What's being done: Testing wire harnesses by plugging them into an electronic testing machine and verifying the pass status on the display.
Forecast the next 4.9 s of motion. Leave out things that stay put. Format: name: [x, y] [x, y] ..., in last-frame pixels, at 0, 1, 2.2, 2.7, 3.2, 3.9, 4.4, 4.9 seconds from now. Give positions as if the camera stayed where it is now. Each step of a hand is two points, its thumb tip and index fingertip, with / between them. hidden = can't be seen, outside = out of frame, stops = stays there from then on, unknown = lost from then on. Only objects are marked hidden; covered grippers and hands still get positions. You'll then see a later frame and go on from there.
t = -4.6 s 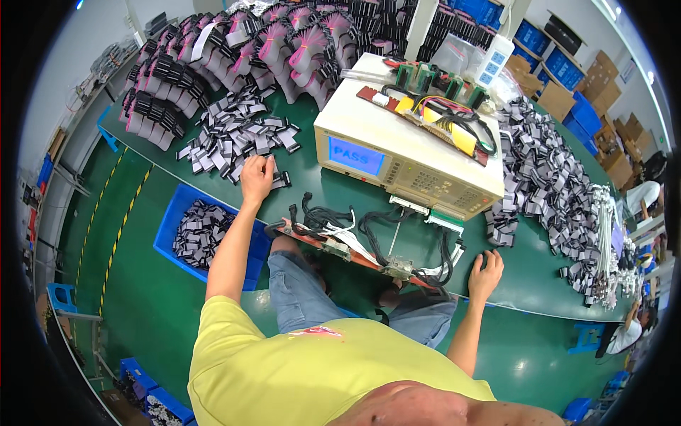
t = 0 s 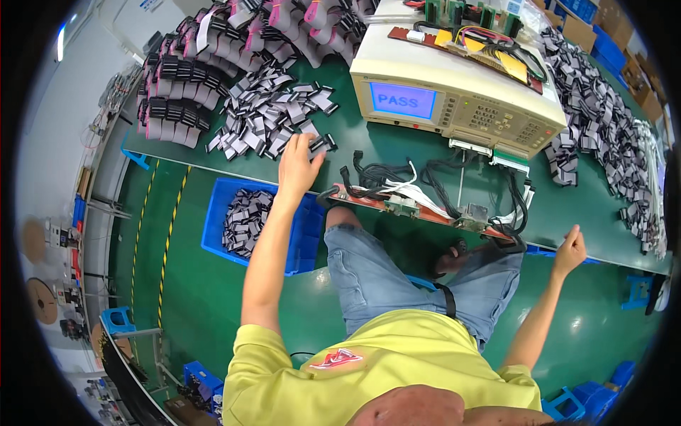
short grey ribbon cable with black connectors: hidden [289, 148] [451, 255] [450, 243] [451, 236] [455, 234] [448, 239] [450, 233]
left hand: [320, 152]/[311, 144] [287, 149]/[290, 152] [438, 260]/[435, 249] [433, 243]/[434, 229] [434, 238]/[430, 225] [433, 242]/[435, 229] [444, 241]/[448, 232] [446, 235]/[447, 228]
right hand: [578, 226]/[570, 237] [558, 233]/[551, 246] [469, 262]/[473, 255] [464, 250]/[476, 241] [468, 241]/[479, 236] [471, 240]/[484, 237] [448, 245]/[456, 243] [452, 236]/[458, 235]

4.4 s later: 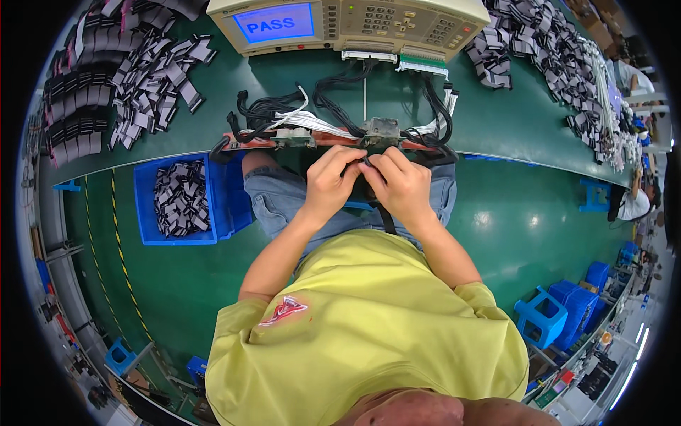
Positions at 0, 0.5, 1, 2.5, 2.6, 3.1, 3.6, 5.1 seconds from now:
short grey ribbon cable with black connectors: [362, 161] [362, 153] [361, 149] [374, 157] [371, 157] [371, 153] [460, 127] hidden
short grey ribbon cable with black connectors: [189, 94] [189, 94] [189, 94] [231, 73] [225, 75] [226, 73] [221, 77] [372, 162]
left hand: [359, 164]/[359, 153] [359, 157]/[358, 148] [357, 153]/[356, 145] [220, 87]/[214, 86] [219, 87]/[213, 88] [216, 87]/[212, 87] [211, 90]/[207, 91] [347, 169]/[339, 162]
right hand: [362, 168]/[371, 164] [365, 157]/[372, 155] [361, 153]/[374, 156] [373, 172]/[380, 163] [370, 171]/[379, 164] [363, 166]/[379, 169] [458, 132]/[473, 147] [384, 169]/[395, 161]

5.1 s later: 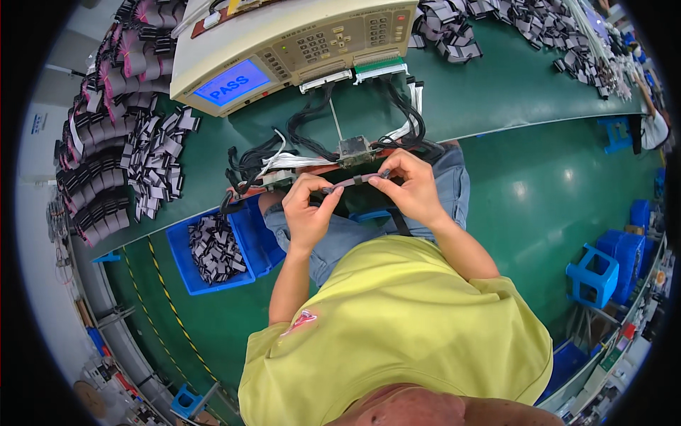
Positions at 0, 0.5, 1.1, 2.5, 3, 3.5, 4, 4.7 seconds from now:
short grey ribbon cable with black connectors: [354, 181] [351, 178] [349, 175] [345, 174] [343, 169] [358, 177] stops
left hand: [339, 191]/[330, 187] [337, 190]/[327, 178] [338, 189]/[330, 178] [345, 179]/[338, 169] [341, 174]/[337, 170] [197, 145]/[189, 143] [206, 123]/[202, 126] [203, 122]/[194, 127]
right hand: [373, 182]/[381, 172] [372, 172]/[382, 160] [371, 167]/[382, 158] [349, 179]/[353, 174] [346, 174]/[355, 174] [358, 188]/[363, 176] [359, 190]/[358, 176] [361, 185]/[366, 176]

